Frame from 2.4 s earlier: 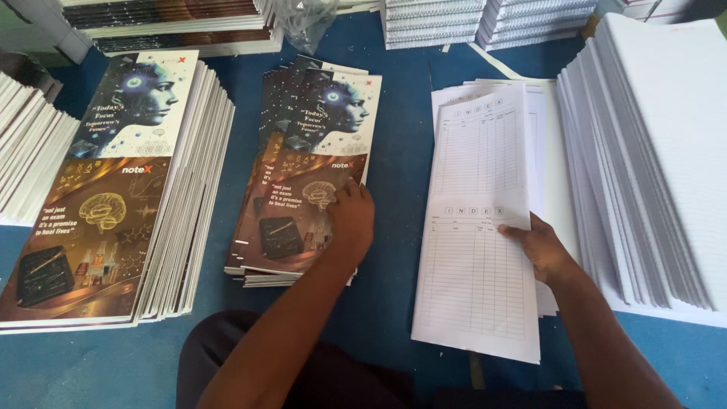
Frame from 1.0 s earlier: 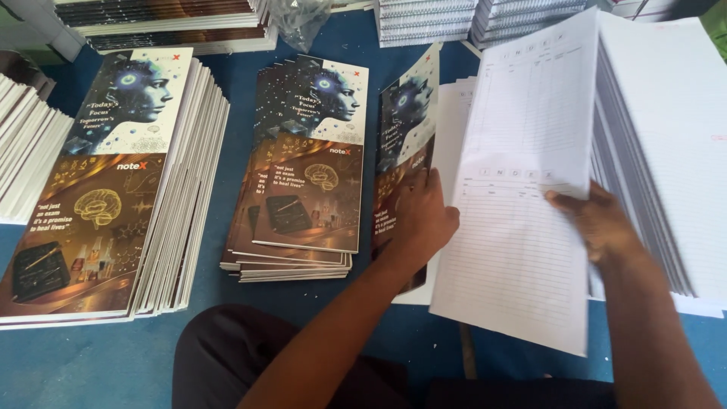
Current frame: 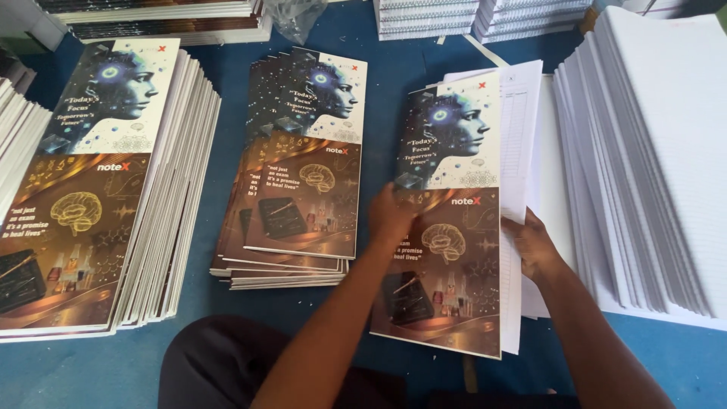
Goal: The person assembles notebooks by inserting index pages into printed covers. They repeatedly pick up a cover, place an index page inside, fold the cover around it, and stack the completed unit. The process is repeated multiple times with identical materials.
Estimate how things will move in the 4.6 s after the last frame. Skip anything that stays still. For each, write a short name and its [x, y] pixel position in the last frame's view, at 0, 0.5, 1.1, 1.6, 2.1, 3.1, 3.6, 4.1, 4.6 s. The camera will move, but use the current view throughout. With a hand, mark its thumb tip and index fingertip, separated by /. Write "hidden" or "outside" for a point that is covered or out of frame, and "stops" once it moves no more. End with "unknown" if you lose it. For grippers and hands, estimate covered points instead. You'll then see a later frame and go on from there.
printed noteX notebook cover: [445, 199] [442, 191] [450, 190] [454, 185] [464, 174] [460, 190] [451, 204] [454, 198] [417, 171]
left hand: [408, 200]/[395, 183] [390, 187]/[384, 170] [394, 184]/[389, 165] [396, 179]/[391, 159] [402, 173]/[395, 152] [412, 197]/[398, 170] [411, 204]/[400, 180] [415, 240]/[402, 215] [379, 206]/[367, 168]
right hand: [498, 219]/[497, 205] [492, 214]/[489, 202] [492, 221]/[490, 199] [495, 227]/[491, 197] [506, 220]/[518, 206] [491, 229]/[494, 203] [486, 233]/[489, 221] [491, 223]/[494, 211] [461, 194]/[467, 180]

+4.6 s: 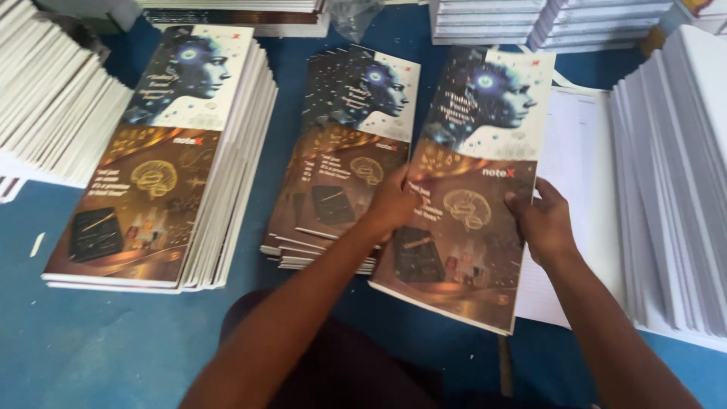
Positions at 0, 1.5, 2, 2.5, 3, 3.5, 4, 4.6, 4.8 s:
printed noteX notebook cover: [468, 168] [189, 155] [194, 156] [195, 150] [181, 132] stops
folded white index sheet: [568, 193] [568, 193] [568, 193] [568, 193] [568, 193] [568, 193] [529, 187] [532, 186] [537, 188]
left hand: [424, 200]/[414, 164] [126, 190]/[126, 169] [137, 193]/[127, 185] [145, 171]/[132, 142] [304, 143]/[310, 138] [430, 206]/[438, 198] [500, 260]/[504, 232] [500, 268]/[504, 239] [503, 213]/[499, 220]
right hand: [508, 194]/[513, 182] [213, 179]/[224, 163] [212, 183]/[226, 166] [217, 167]/[243, 149] [378, 188]/[376, 173] [511, 248]/[524, 230] [527, 275]/[566, 257] [528, 269]/[564, 235] [515, 261]/[534, 222]

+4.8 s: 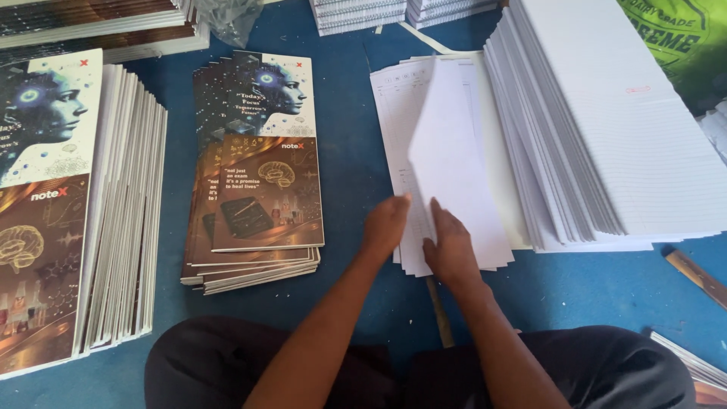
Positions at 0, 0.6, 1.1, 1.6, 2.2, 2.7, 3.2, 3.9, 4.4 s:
folded white index sheet: [437, 165] [393, 170] [386, 175] stops
bundle of ruled pages: [616, 97] [616, 97] [616, 97] [616, 97] [616, 97] [616, 101] [596, 106] [578, 103] [575, 98]
left hand: [408, 198]/[409, 204] [341, 198]/[337, 185] [308, 217]/[292, 192] [312, 205]/[307, 193] [448, 186]/[437, 173] [534, 174]/[530, 185] [526, 148]/[544, 174] [528, 187]/[529, 168] [510, 179]/[509, 161]
right hand: [428, 241]/[437, 200] [408, 239]/[424, 207] [404, 251]/[418, 221] [417, 230]/[430, 216] [586, 176]/[605, 148] [586, 172]/[601, 156] [541, 154]/[552, 162] [616, 149]/[630, 164] [611, 136]/[607, 122]

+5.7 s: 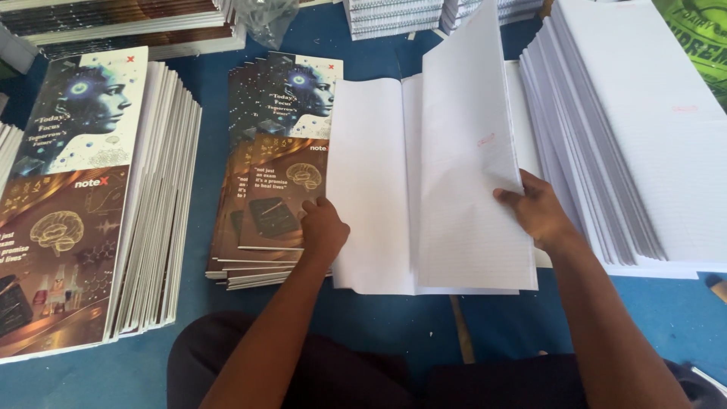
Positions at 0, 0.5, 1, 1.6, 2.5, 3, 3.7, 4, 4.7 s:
folded white index sheet: [386, 184] [380, 191] [425, 190] [440, 184] [438, 158] [439, 156] [438, 155] [433, 159] [432, 146]
bundle of ruled pages: [468, 165] [453, 168] [464, 175] [473, 102] hidden hidden hidden hidden hidden
left hand: [339, 226]/[321, 208] [347, 213]/[346, 184] [401, 190]/[401, 191] [388, 176]/[383, 166] [380, 150]/[375, 132] [382, 148]/[375, 129] [381, 142]/[389, 142] [377, 145]/[383, 149] [389, 129]/[394, 129]
right hand: [496, 193]/[501, 175] [478, 197]/[484, 180] [475, 208]/[482, 193] [470, 206]/[471, 190] [469, 194]/[466, 180] [470, 195]/[466, 183] [469, 193]/[465, 185] [466, 198]/[464, 186] [474, 182]/[464, 181]

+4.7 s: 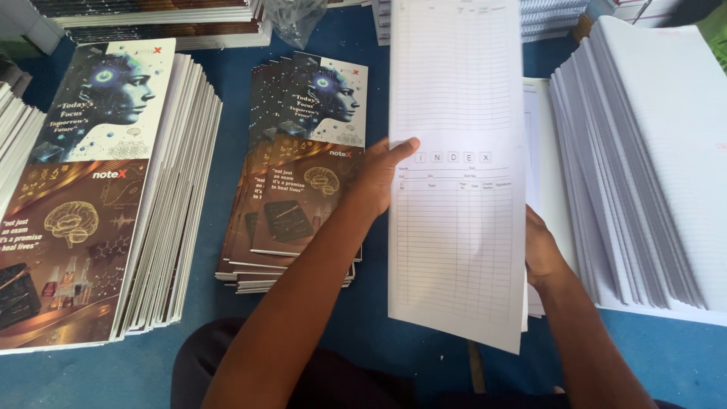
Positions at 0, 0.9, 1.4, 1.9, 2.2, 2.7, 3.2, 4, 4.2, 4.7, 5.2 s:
printed noteX notebook cover: [315, 151] [315, 151] [315, 151] [315, 151] [315, 151] [315, 151] [307, 151] [324, 142] [358, 142] [391, 162] [404, 167]
folded white index sheet: [458, 161] [480, 183] [479, 208] [475, 211] [477, 209] [479, 212] [483, 208] [487, 206] [492, 202] [516, 195] [520, 195]
printed noteX notebook cover: hidden hidden hidden hidden hidden hidden hidden hidden [311, 157] [333, 164] [333, 164]
left hand: [417, 141]/[420, 141] [441, 160]/[446, 160] [435, 202]/[430, 199] [428, 235]/[418, 215] [434, 226]/[430, 221] [417, 231]/[401, 214] [350, 214]/[344, 194] [362, 188]/[343, 147] [384, 183]/[356, 140] [429, 233]/[408, 185] [451, 238]/[433, 203]
right hand: [501, 205]/[489, 200] [507, 208]/[513, 201] [497, 224]/[507, 214] [497, 227]/[510, 220] [500, 229]/[510, 215] [500, 229]/[513, 212] [504, 226]/[517, 207] [510, 224]/[522, 203] [517, 220]/[525, 201] [542, 213]/[550, 193] [545, 215]/[554, 194]

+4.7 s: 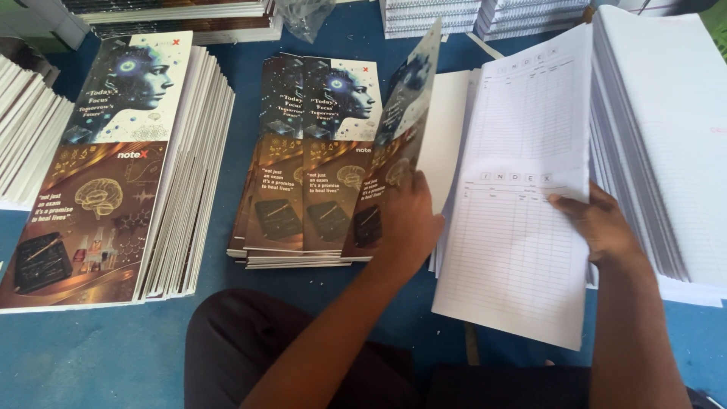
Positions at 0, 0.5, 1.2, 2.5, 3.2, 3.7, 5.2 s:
printed noteX notebook cover: [400, 148] [412, 153] [438, 184] [459, 182] [462, 177] [467, 174] [466, 172]
left hand: [437, 218]/[417, 172] [458, 223]/[440, 189] [502, 278]/[484, 242] [403, 170]/[400, 148] [404, 166]/[401, 144] [407, 166]/[404, 143] [417, 178]/[403, 145]
right hand: [549, 197]/[557, 179] [551, 200]/[561, 181] [497, 212]/[498, 197] [506, 211]/[504, 187] [506, 219]/[506, 186] [505, 212]/[503, 202] [508, 209]/[506, 197]

